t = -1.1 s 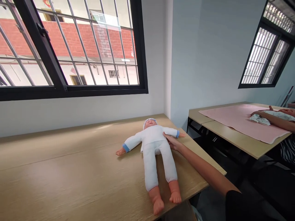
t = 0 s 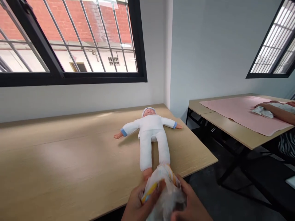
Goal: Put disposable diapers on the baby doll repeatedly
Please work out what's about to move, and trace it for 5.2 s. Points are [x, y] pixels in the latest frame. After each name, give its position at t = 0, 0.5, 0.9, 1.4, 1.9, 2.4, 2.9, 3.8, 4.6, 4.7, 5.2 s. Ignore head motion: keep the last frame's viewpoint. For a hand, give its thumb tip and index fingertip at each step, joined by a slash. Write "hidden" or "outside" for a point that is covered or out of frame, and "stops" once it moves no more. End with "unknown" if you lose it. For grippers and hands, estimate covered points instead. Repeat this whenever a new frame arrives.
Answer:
white printed disposable diaper: [165, 195] [162, 196] [158, 195] [157, 199] [156, 198] [157, 201] [156, 211] [155, 212] [159, 209] [159, 209] [158, 211]
left hand: [162, 186]/[163, 192] [158, 173]/[159, 185] [153, 174]/[151, 189] [157, 179]/[156, 191] [155, 178]/[158, 184] [156, 183]/[162, 182] [160, 175]/[163, 182] [160, 176]/[162, 186] [160, 178]/[164, 188] [160, 178]/[164, 190] [160, 181]/[165, 190]
right hand: [171, 219]/[167, 174] [178, 168]/[174, 176] [186, 162]/[180, 166] [170, 172]/[171, 161] [175, 171]/[176, 161] [171, 173]/[174, 160] [165, 192]/[167, 174] [167, 190]/[166, 185] [167, 190]/[166, 176] [167, 191]/[166, 178] [167, 188]/[167, 180]

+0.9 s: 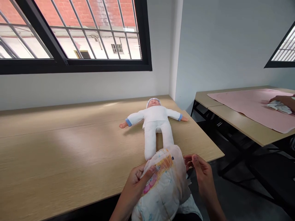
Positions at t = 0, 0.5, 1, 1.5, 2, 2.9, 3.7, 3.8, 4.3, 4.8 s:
white printed disposable diaper: [162, 186] [162, 191] [161, 189] [161, 192] [160, 202] [160, 203] [163, 200] [163, 201] [162, 203] [160, 204]
left hand: [158, 167]/[155, 179] [161, 172]/[160, 182] [159, 171]/[162, 176] [161, 176]/[166, 174] [165, 168]/[167, 174] [165, 169]/[166, 178] [165, 171]/[168, 180] [165, 171]/[168, 183] [165, 174]/[169, 183] [161, 170]/[162, 183]
right hand: [191, 156]/[185, 160] [175, 165]/[176, 154] [180, 164]/[181, 154] [176, 166]/[179, 154] [169, 184]/[172, 168] [171, 183]/[171, 179] [171, 183]/[171, 170] [171, 183]/[171, 171] [172, 181]/[171, 173] [171, 187]/[173, 186]

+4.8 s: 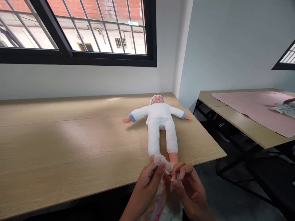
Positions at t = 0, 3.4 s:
white printed disposable diaper: [165, 196] [227, 118]
left hand: [167, 165]/[167, 177] [146, 137]/[159, 140]
right hand: [176, 181]/[178, 180] [209, 136]/[203, 131]

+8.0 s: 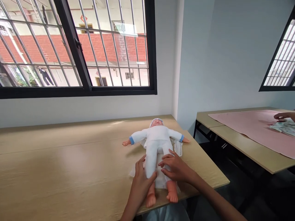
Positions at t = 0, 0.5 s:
right hand: [162, 172]/[159, 169] [180, 174]/[168, 171]

